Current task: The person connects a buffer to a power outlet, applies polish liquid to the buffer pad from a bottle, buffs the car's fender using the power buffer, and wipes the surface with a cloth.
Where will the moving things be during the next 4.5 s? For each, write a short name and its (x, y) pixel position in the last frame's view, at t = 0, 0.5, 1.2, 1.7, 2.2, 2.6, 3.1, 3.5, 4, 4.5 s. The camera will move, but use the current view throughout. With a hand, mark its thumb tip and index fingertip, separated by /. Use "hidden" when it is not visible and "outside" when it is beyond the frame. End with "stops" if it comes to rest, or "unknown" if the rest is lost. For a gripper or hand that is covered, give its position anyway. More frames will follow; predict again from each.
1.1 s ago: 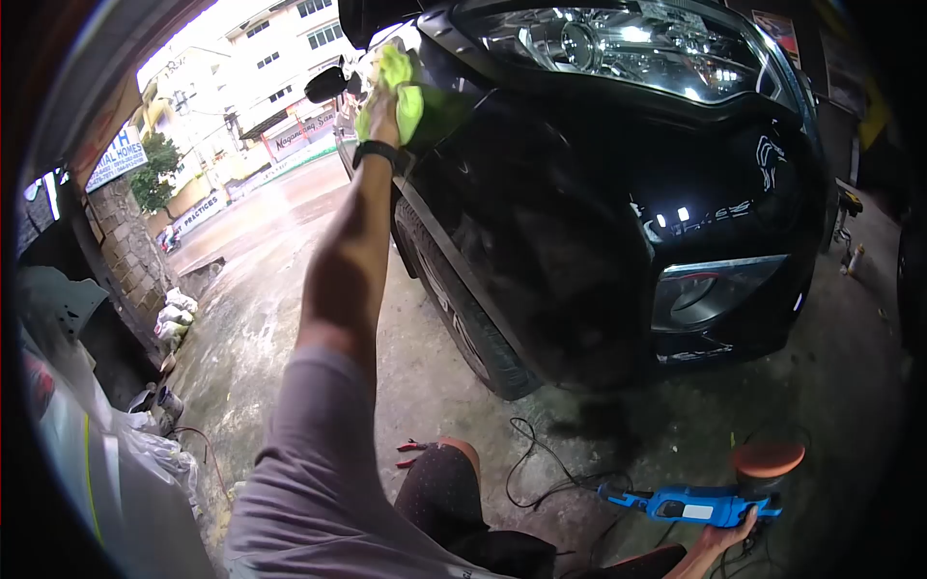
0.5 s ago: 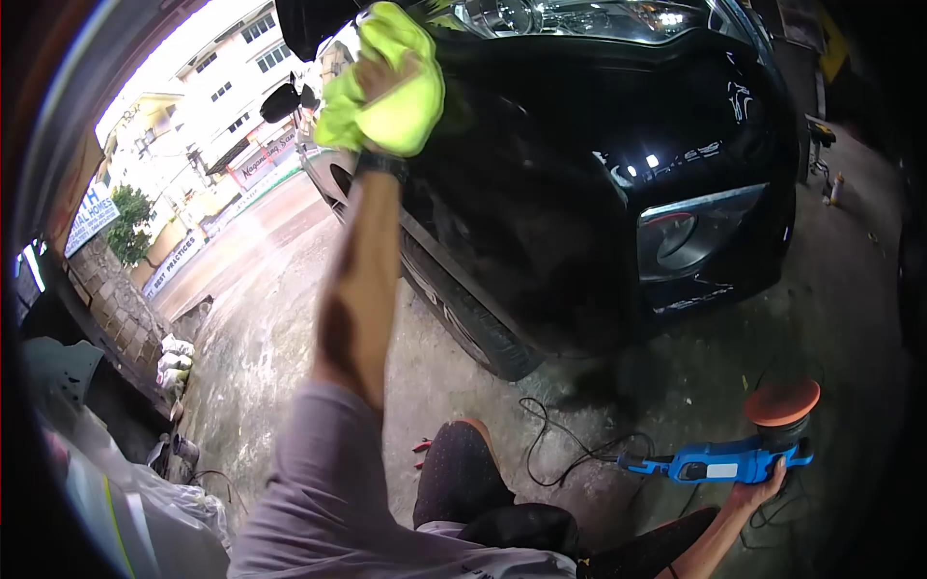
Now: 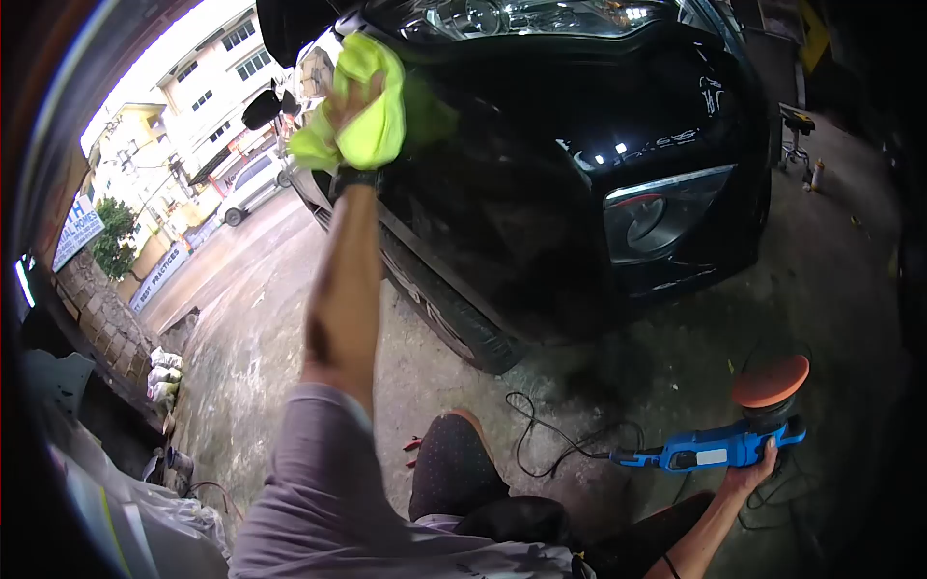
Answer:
yellow-green microfiber cloth: (356, 107) (449, 203) (299, 406) (346, 432) (374, 402) (481, 257) (576, 381) (490, 205) (489, 236) (500, 284)
left hand: (398, 102)/(374, 74) (475, 203)/(445, 168) (298, 322)/(300, 302) (266, 424)/(280, 393) (394, 364)/(380, 339) (466, 229)/(443, 208) (587, 339)/(585, 315) (510, 156)/(454, 96) (498, 199)/(473, 155) (541, 278)/(535, 222)
right hand: (773, 438)/(767, 420) (770, 429)/(764, 413) (771, 421)/(761, 408) (770, 412)/(763, 399) (774, 424)/(766, 413) (768, 426)/(761, 413) (770, 432)/(764, 417) (768, 435)/(763, 419) (768, 429)/(761, 415) (771, 421)/(768, 402)

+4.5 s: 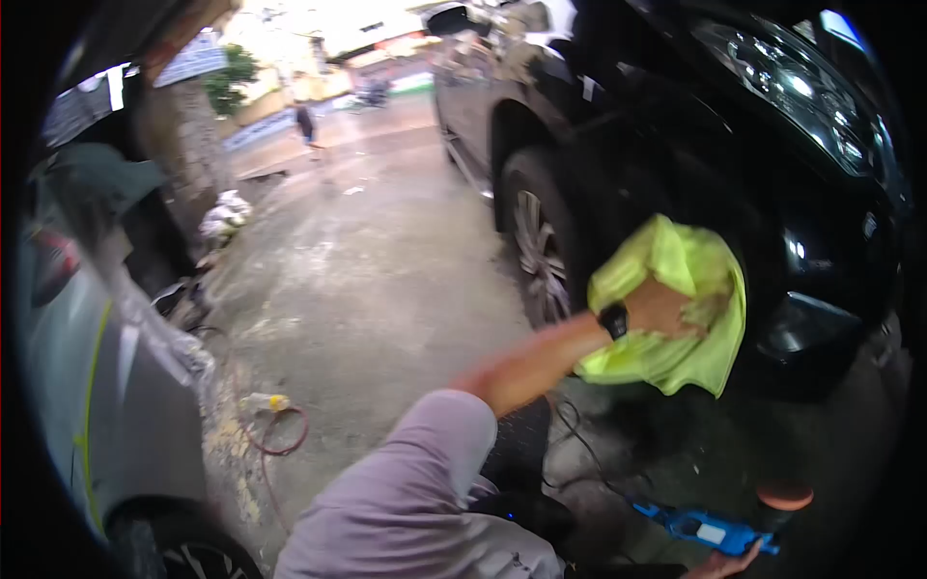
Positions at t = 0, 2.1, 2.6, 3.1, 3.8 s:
yellow-green microfiber cloth: (666, 307) (652, 234) (689, 247) (657, 392) (565, 134)
blue power buffer with orange pad: (720, 531) outside outside outside outside
left hand: (704, 321)/(719, 271) (683, 161)/(658, 119) (716, 229)/(685, 168) (695, 408)/(711, 405) (576, 95)/(567, 67)
right hand: (766, 536)/(769, 520) outside outside outside outside

